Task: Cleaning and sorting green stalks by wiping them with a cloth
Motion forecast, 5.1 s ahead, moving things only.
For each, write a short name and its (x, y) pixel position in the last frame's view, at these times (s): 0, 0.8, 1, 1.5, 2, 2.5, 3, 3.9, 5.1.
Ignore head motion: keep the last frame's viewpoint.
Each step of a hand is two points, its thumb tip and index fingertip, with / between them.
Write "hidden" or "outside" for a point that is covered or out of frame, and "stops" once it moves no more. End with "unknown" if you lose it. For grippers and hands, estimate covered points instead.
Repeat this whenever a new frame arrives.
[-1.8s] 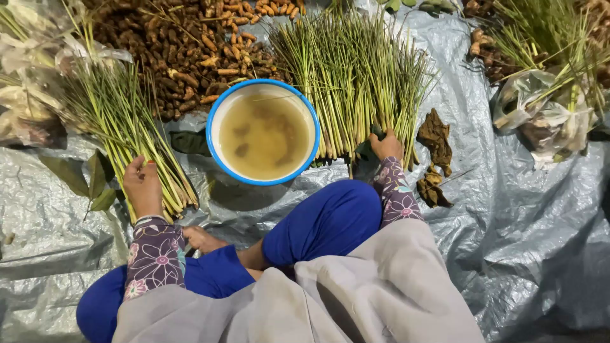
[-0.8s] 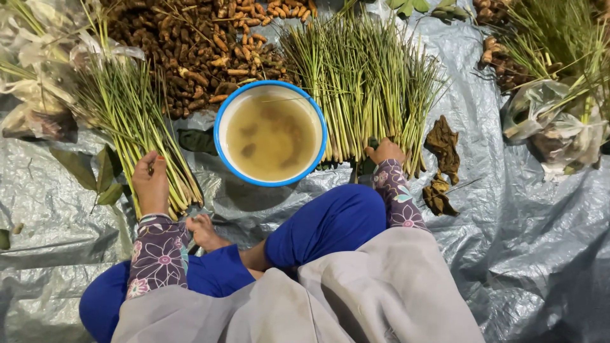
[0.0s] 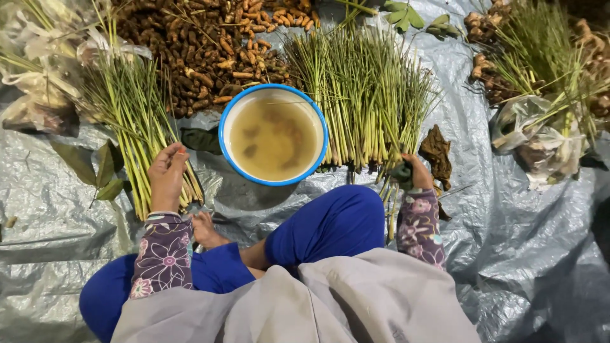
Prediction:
dark green cloth: (400, 174) (293, 212) (261, 203) (257, 124) (232, 174) (234, 168) (228, 165) (247, 145) (234, 164)
green lemongrass stalk: (394, 164) (278, 106) (227, 101) (168, 87) (208, 86) (212, 96) (235, 96) (254, 113) (239, 103)
left hand: (182, 153)/(181, 146) (263, 195)/(269, 179) (250, 185)/(250, 173) (209, 172)/(212, 168) (229, 182)/(231, 172) (236, 186)/(233, 177) (249, 194)/(248, 188) (269, 207)/(262, 197) (251, 196)/(241, 194)
right hand: (390, 152)/(389, 160) (278, 203)/(279, 197) (243, 193)/(246, 190) (278, 111)/(260, 104) (230, 164)/(227, 161) (233, 160)/(232, 159) (234, 149)/(233, 147) (261, 132)/(250, 126) (233, 151)/(234, 156)

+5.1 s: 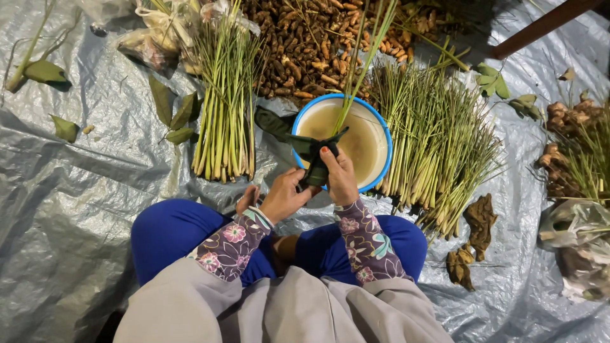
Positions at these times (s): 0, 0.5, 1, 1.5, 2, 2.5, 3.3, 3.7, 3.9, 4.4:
dark green cloth: (317, 154) (334, 145) (348, 140) (352, 136) (308, 159) (326, 156) (349, 147) (326, 156) (338, 149) (358, 142)
green lemongrass stalk: (348, 103) (363, 113) (372, 120) (361, 101) (329, 95) (351, 107) (361, 131) (339, 137) (346, 139) (351, 154)
left hand: (320, 189)/(312, 183) (325, 197)/(319, 186) (330, 203)/(322, 190) (325, 183)/(318, 170) (300, 165)/(308, 158) (319, 184)/(325, 177) (324, 190)/(326, 190) (319, 183)/(321, 184) (321, 188)/(324, 186) (322, 197)/(327, 196)
right hand: (321, 143)/(319, 147) (343, 136)/(340, 135) (360, 130)/(357, 131) (376, 132)/(362, 123) (306, 160)/(306, 146) (334, 147)/(331, 145) (355, 138)/(352, 135) (332, 144)/(329, 142) (344, 140)/(342, 138) (367, 135)/(365, 134)

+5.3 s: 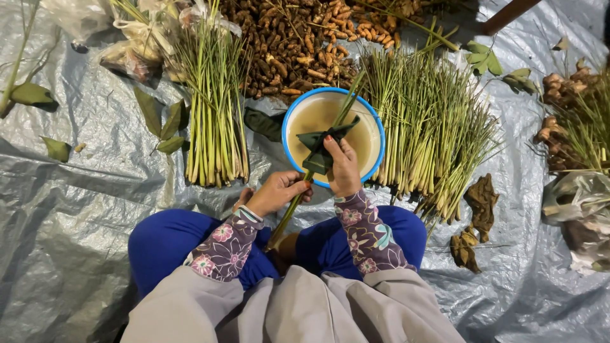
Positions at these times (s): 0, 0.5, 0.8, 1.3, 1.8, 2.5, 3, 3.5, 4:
dark green cloth: (323, 146) (328, 143) (339, 137) (354, 133) (381, 122) (305, 152) (323, 146) (343, 136) (363, 130)
green lemongrass stalk: (315, 164) (317, 164) (319, 170) (321, 175) (320, 172) (302, 158) (312, 170) (319, 172) (321, 178)
left hand: (310, 183)/(313, 181) (310, 184)/(313, 184) (311, 190)/(314, 190) (312, 195)/(314, 196) (309, 191)/(310, 193) (300, 173)/(301, 175) (308, 184)/(310, 185) (309, 190)/(312, 191) (311, 195)/(314, 196)
right hand: (326, 135)/(325, 134) (332, 131)/(331, 132) (342, 128)/(341, 127) (359, 122)/(357, 122) (395, 121)/(384, 114) (313, 146)/(303, 147) (327, 131)/(327, 138) (351, 123)/(350, 127) (373, 121)/(371, 120)

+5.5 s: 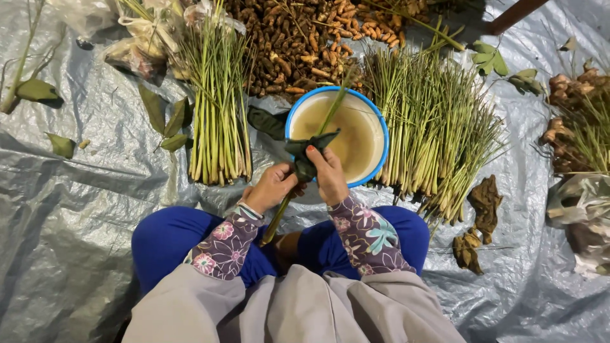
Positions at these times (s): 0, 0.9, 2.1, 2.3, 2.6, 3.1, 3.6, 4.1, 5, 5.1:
dark green cloth: (307, 154) (347, 135) (405, 132) (376, 131) (317, 151) (314, 148) (347, 132) (375, 128) (425, 126) (421, 125)
green lemongrass stalk: (306, 160) (318, 163) (303, 149) (302, 144) (300, 151) (302, 167) (312, 171) (317, 176) (307, 161) (300, 158)
left hand: (301, 174)/(304, 174) (308, 181)/(311, 180) (293, 163)/(297, 163) (294, 165)/(292, 161) (297, 166)/(292, 166) (304, 174)/(301, 169) (309, 180)/(305, 174) (310, 186)/(307, 179) (298, 175)/(296, 170) (295, 171)/(291, 166)
right hand: (308, 145)/(307, 142) (353, 126)/(353, 125) (425, 127)/(418, 125) (398, 124)/(388, 123) (336, 136)/(322, 131) (321, 138)/(321, 136) (355, 129)/(356, 126) (384, 124)/(386, 124) (444, 128)/(435, 127) (436, 129)/(424, 125)

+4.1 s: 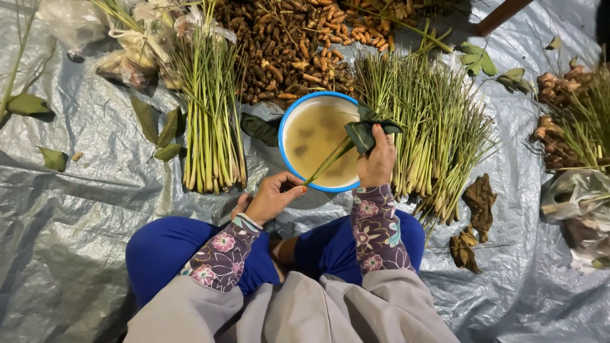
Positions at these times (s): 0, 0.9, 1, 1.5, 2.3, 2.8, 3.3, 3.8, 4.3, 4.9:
dark green cloth: (367, 131) (415, 127) (412, 126) (300, 157) (340, 139) (362, 132) (374, 130) (381, 128) stops
green lemongrass stalk: (311, 180) (300, 165) (294, 162) (294, 169) (307, 176) (306, 179) (306, 181) (307, 181) (307, 182) (292, 159)
left hand: (304, 190)/(302, 183) (293, 179)/(290, 175) (289, 176)/(285, 171) (295, 177)/(292, 174) (302, 186)/(300, 181) (302, 187)/(301, 180) (303, 188)/(301, 183) (303, 189)/(302, 184) (302, 190)/(301, 184) (288, 169)/(285, 168)
right hand: (375, 126)/(377, 126) (434, 128)/(426, 127) (426, 129)/(415, 126) (300, 151)/(301, 144) (345, 132)/(349, 128) (365, 125)/(368, 124) (379, 124)/(381, 127) (386, 122)/(386, 125) (393, 121)/(392, 124) (409, 127)/(393, 124)

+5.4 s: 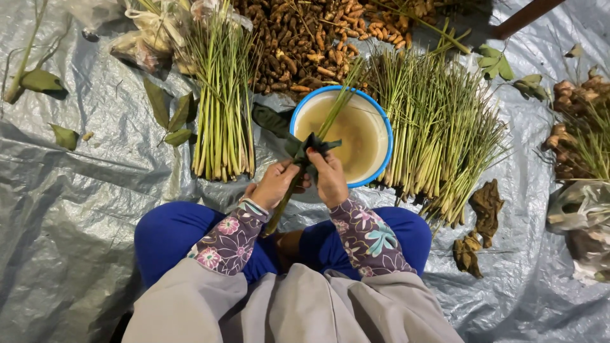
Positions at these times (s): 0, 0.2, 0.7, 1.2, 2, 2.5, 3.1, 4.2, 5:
dark green cloth: (309, 152) (330, 140) (345, 134) (312, 151) (345, 132) (308, 149) (320, 144) (358, 127) (326, 140)
green lemongrass stalk: (309, 152) (329, 146) (345, 110) (343, 100) (356, 120) (318, 92) (342, 104) (369, 106) (349, 96)
left hand: (302, 164)/(305, 169) (306, 166)/(310, 170) (312, 173)/(311, 170) (306, 165)/(308, 172) (314, 175)/(321, 177) (300, 166)/(298, 160) (317, 179)/(315, 171) (314, 179)/(314, 168) (317, 176)/(316, 164)
right hand: (333, 140)/(338, 137) (336, 140)/(353, 132) (358, 127)/(353, 120) (316, 148)/(313, 148) (352, 126)/(351, 127) (313, 147)/(305, 146) (319, 135)/(320, 135) (372, 124)/(359, 119) (314, 133)/(317, 139)

